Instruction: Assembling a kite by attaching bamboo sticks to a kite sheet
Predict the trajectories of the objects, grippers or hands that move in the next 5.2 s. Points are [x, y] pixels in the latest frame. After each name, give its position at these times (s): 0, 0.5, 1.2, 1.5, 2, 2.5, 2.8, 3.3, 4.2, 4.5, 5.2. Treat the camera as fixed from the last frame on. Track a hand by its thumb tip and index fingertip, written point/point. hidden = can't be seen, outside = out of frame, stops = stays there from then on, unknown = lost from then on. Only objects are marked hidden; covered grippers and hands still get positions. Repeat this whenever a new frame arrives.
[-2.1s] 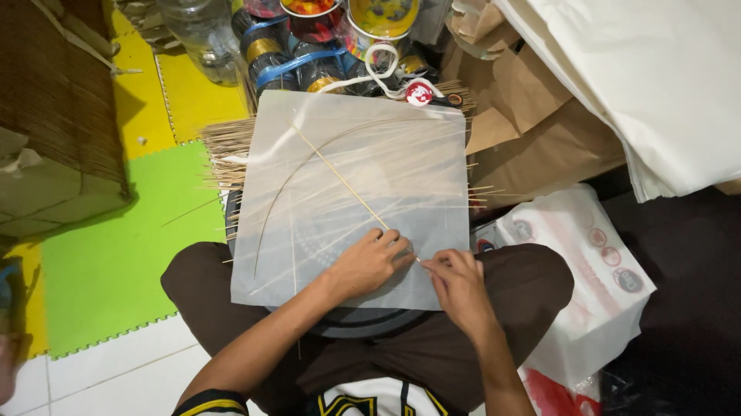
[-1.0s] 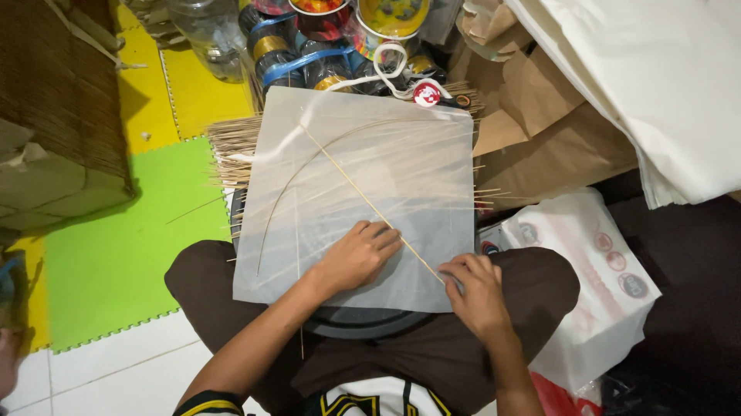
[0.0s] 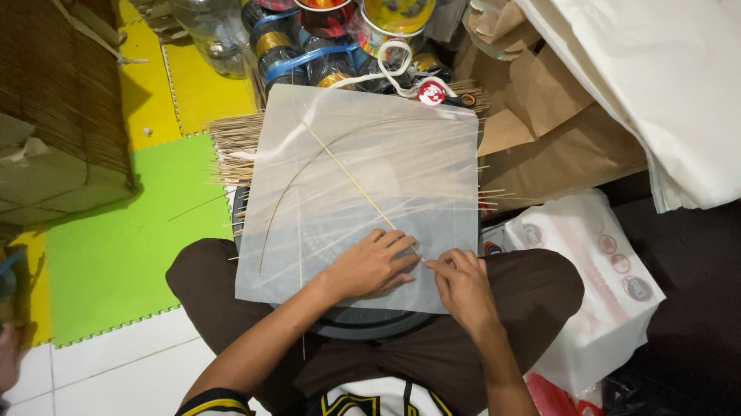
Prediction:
left hand: [412, 277]/[417, 258] [414, 283]/[416, 263] [359, 208]/[359, 207] [335, 176]/[331, 156] [310, 177]/[319, 144] [308, 179]/[317, 143] [306, 177]/[316, 141] [306, 179]/[316, 142] [308, 181]/[323, 153] [323, 177]/[323, 163] [331, 175]/[328, 156]
right hand: [436, 273]/[427, 268] [434, 275]/[426, 269] [398, 232]/[411, 237] [380, 190]/[373, 185] [337, 170]/[330, 162] [339, 167]/[329, 158] [338, 165]/[328, 158] [338, 161]/[328, 158] [341, 164]/[336, 164] stops

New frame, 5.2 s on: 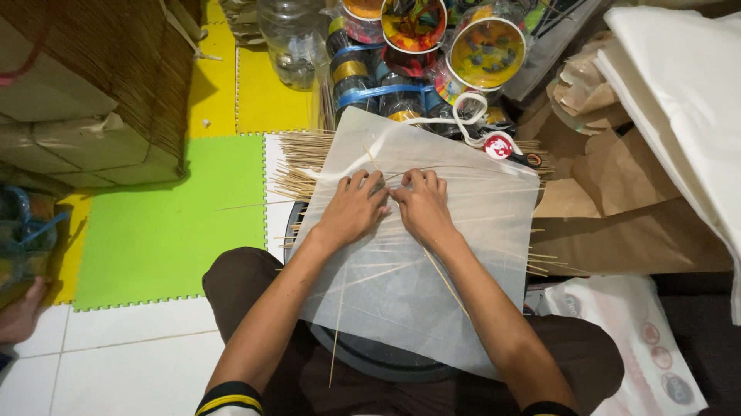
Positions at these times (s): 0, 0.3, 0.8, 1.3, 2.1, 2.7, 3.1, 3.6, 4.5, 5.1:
left hand: [388, 209]/[388, 190] [384, 209]/[388, 191] [365, 191]/[366, 189] [375, 179]/[373, 160] [363, 181]/[359, 178] [373, 194]/[375, 185] [373, 203]/[376, 188] [373, 205]/[377, 187] [366, 203]/[375, 189] [369, 196]/[379, 181]
right hand: [401, 202]/[393, 200] [406, 200]/[395, 194] [393, 187]/[396, 186] [391, 190]/[385, 185] [395, 184]/[401, 183] [394, 188]/[391, 179] [381, 197]/[381, 182] [380, 197]/[383, 183] [387, 194]/[385, 183] [411, 168]/[411, 181]

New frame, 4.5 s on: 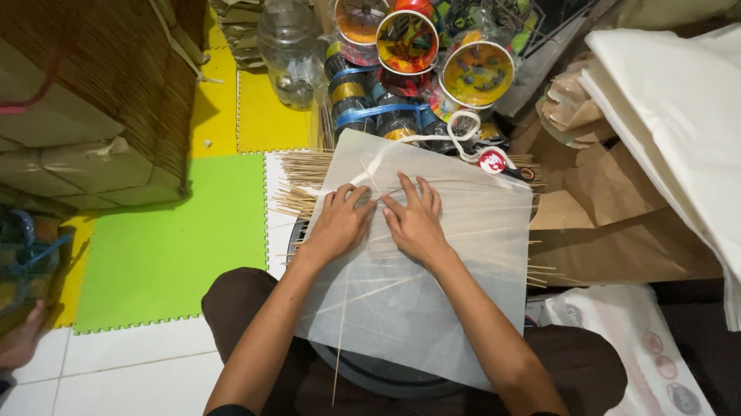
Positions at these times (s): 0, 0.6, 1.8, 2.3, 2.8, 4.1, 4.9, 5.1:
left hand: [365, 220]/[374, 206] [367, 213]/[377, 199] [360, 196]/[360, 182] [350, 163]/[344, 145] [348, 145]/[341, 130] [342, 137]/[339, 139] [353, 160]/[344, 138] [358, 176]/[351, 152]
right hand: [385, 211]/[383, 200] [408, 185]/[408, 197] [394, 214]/[386, 209] [393, 213]/[386, 208] [392, 212]/[387, 207] [398, 220]/[396, 219] [387, 214]/[387, 203] [389, 215]/[388, 202]

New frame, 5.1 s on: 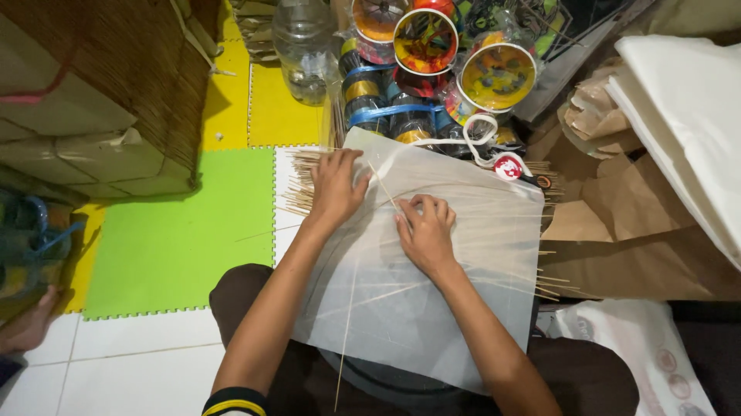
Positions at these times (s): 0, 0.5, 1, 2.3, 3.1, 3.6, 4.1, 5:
left hand: [368, 178]/[362, 153] [377, 223]/[386, 209] [371, 221]/[381, 208] stops

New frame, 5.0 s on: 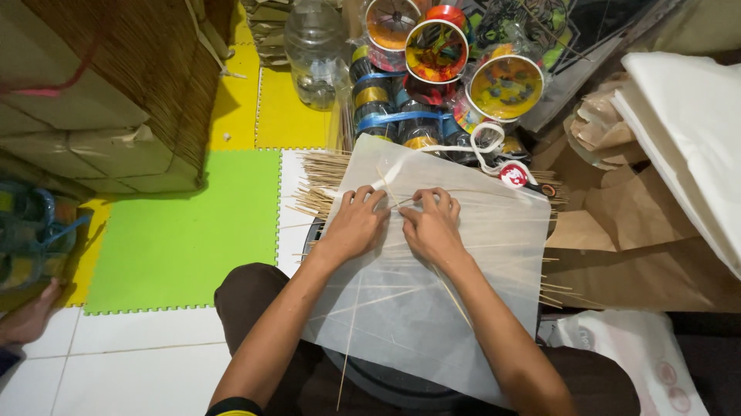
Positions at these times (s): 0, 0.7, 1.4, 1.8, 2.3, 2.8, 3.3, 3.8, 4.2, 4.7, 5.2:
left hand: [380, 224]/[387, 214] [379, 226]/[385, 215] [379, 226]/[385, 215] [380, 227]/[387, 215] [385, 232]/[391, 213] [409, 260]/[419, 246] [455, 337]/[461, 324] [466, 347]/[473, 335] [475, 358]/[479, 347] [469, 358]/[475, 347] [464, 354]/[469, 343]
right hand: [407, 224]/[402, 215] [415, 239]/[406, 229] [420, 251]/[412, 239] [433, 266]/[422, 256] [474, 281]/[474, 277] [488, 309]/[485, 303] [501, 355]/[499, 343] [505, 382]/[525, 369] [493, 383]/[515, 367] stops

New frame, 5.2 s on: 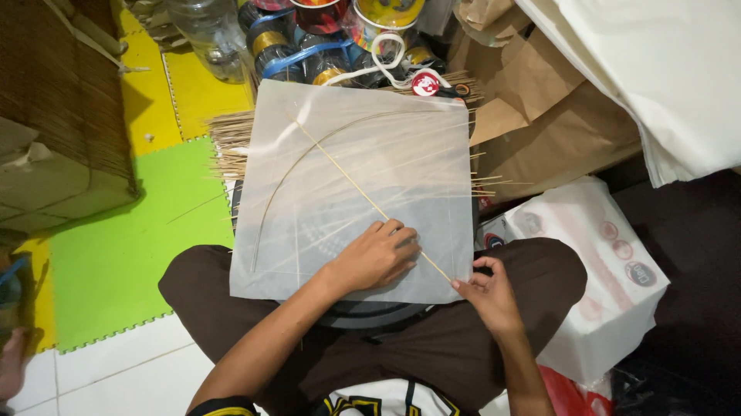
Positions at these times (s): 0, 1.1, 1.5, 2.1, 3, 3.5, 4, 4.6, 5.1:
left hand: [411, 263]/[415, 252] [369, 239]/[373, 223] [354, 219]/[358, 203] [349, 208]/[352, 192] [348, 207]/[350, 196] [347, 206]/[349, 196] [347, 206]/[348, 198] [347, 206]/[348, 194] [334, 175]/[338, 161]
right hand: [455, 283]/[473, 265] [439, 226]/[439, 228] [404, 200]/[403, 203] [400, 187]/[394, 185] [395, 197]/[389, 194] [395, 196]/[389, 194] [394, 198]/[388, 194] [409, 180]/[408, 182] [459, 95]/[459, 84]

